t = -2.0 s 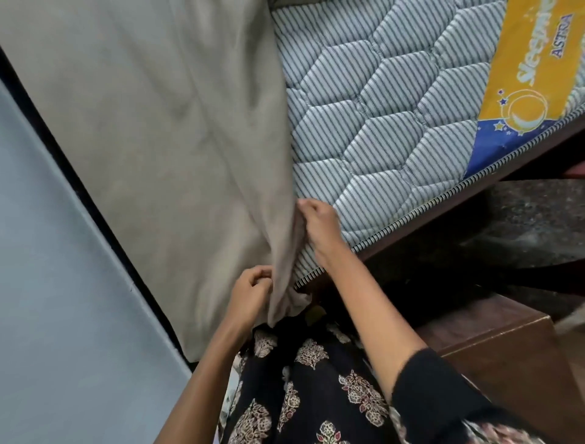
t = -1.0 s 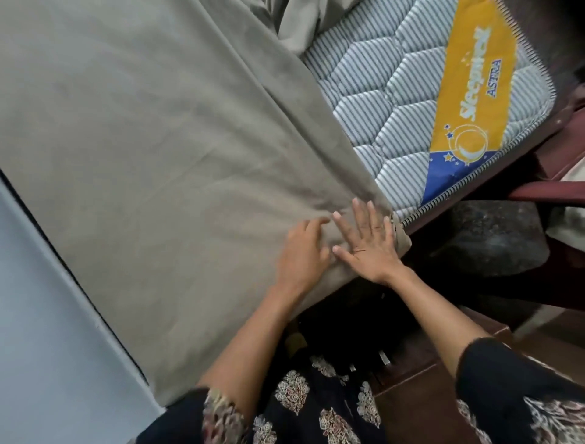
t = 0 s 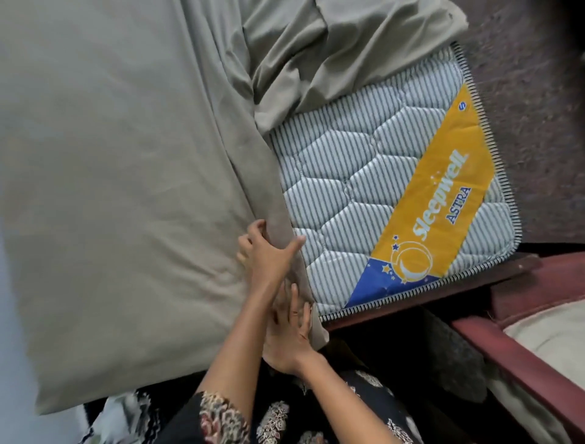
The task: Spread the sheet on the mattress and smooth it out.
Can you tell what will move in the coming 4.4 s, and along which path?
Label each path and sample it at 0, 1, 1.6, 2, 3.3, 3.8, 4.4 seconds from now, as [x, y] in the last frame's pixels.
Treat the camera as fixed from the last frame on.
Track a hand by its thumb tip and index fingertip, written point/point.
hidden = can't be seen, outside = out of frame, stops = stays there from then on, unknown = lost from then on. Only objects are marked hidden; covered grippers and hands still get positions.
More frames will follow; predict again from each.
grey-beige bed sheet: [146, 165] [193, 185] [254, 181] [266, 176] [314, 147] [320, 144] [342, 138]
left hand: [297, 234]/[264, 224] [257, 272]/[266, 274] [344, 295]/[345, 281] [394, 262]/[389, 249] [394, 287]/[402, 284] [429, 276]/[417, 218] [432, 286]/[401, 219]
right hand: [254, 332]/[266, 286] [406, 246]/[410, 247] [448, 318]/[450, 313] [451, 254]/[467, 247] outside [425, 230]/[469, 206] [415, 225]/[466, 207]

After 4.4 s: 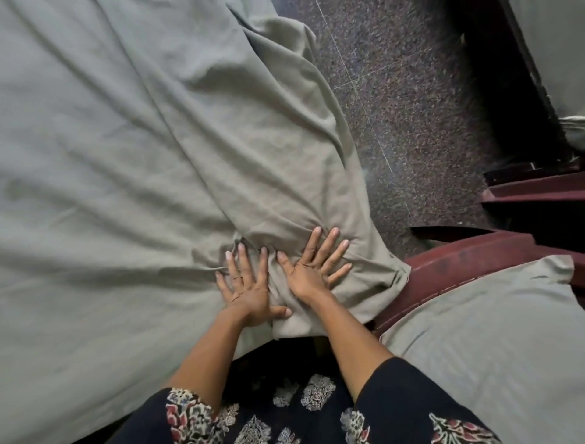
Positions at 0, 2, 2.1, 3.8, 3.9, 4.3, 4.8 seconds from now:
grey-beige bed sheet: [174, 174] [142, 204] [140, 204] [145, 185] [143, 188] [172, 204] [184, 213]
left hand: [293, 311]/[259, 248] [292, 305]/[255, 246] [291, 304]/[254, 247] [266, 291]/[252, 242] [285, 288]/[256, 253] [372, 280]/[369, 290] [380, 308]/[380, 314]
right hand: [273, 252]/[320, 226] [273, 232]/[312, 210] [270, 236]/[306, 211] unknown

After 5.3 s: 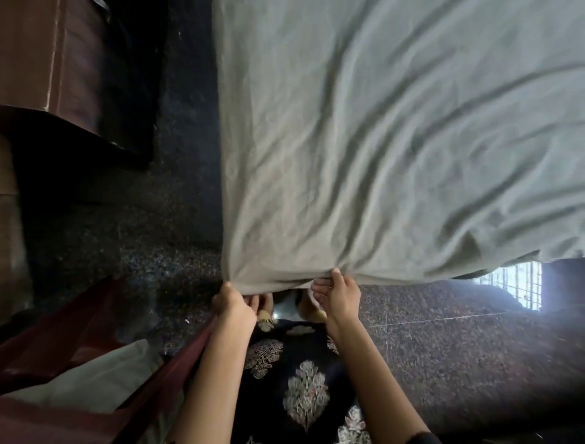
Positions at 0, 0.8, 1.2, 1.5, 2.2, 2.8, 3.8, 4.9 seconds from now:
grey-beige bed sheet: [393, 128] [460, 158] [516, 171] [578, 159] outside outside outside outside
left hand: [230, 279]/[240, 276] [437, 308]/[452, 316] [498, 297]/[509, 297] [524, 258]/[512, 263] outside outside outside outside
right hand: [333, 271]/[325, 275] [468, 319]/[463, 319] [491, 348]/[491, 345] [549, 297]/[552, 297] [584, 297]/[584, 293] outside outside outside

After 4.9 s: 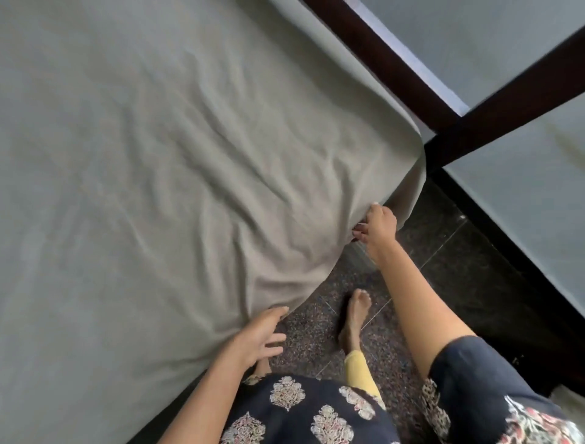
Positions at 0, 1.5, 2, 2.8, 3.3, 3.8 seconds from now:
grey-beige bed sheet: [165, 192] [217, 181] [223, 183] [273, 203] [291, 241] [225, 248]
left hand: [285, 308]/[289, 307] [274, 272]/[265, 277] [291, 225]/[272, 203] [287, 232]/[280, 212] [303, 251]/[309, 237] [279, 295]/[282, 287]
right hand: [373, 208]/[366, 212] [337, 196]/[327, 186] [311, 198]/[310, 165] [319, 191]/[315, 172] [355, 208]/[352, 187] [371, 228]/[382, 213]

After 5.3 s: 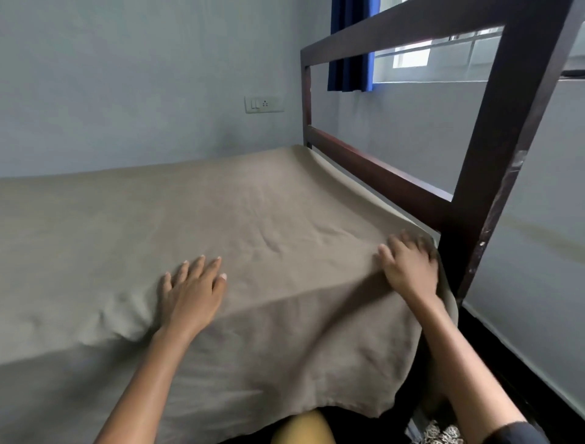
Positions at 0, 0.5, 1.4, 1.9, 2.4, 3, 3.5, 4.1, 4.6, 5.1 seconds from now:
grey-beige bed sheet: [192, 256] [209, 254] [263, 252] [269, 250] [261, 254] [254, 255] [260, 254] [259, 253] [256, 255] [268, 250]
left hand: [223, 274]/[217, 253] [338, 320]/[355, 304] [392, 318]/[383, 320] [411, 332]/[420, 349] [394, 336]/[401, 331] [401, 328]/[416, 318] [398, 343]/[404, 317] [393, 325]/[403, 309] [416, 378]/[405, 344] [404, 385]/[409, 389]
right hand: [382, 246]/[389, 239] [396, 271]/[408, 251] [376, 365]/[358, 347] [414, 308]/[395, 314] [401, 328]/[390, 327] [440, 333]/[435, 349] [430, 332]/[420, 324] [439, 257]/[433, 254] [422, 338]/[415, 330] [411, 316]/[413, 325]

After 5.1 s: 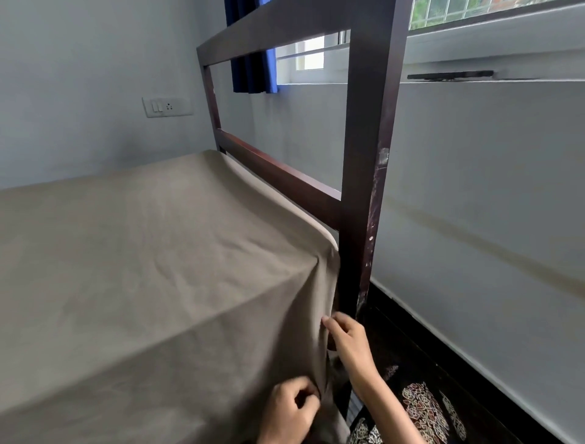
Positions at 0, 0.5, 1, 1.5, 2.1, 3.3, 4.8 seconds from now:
grey-beige bed sheet: [155, 279] [156, 280] [156, 279] [157, 279] [157, 277] [165, 277] [166, 274]
left hand: [317, 396]/[323, 398] [332, 317]/[314, 331] [329, 327]/[334, 322] [323, 263]/[335, 258] [327, 246]/[326, 239] [317, 344]/[324, 347] [328, 338]/[334, 321]
right hand: [322, 318]/[324, 329] [350, 306]/[330, 326] [324, 301]/[317, 317] [340, 303]/[325, 318] [336, 314]/[326, 325] [331, 341]/[332, 337] [333, 354]/[336, 353]

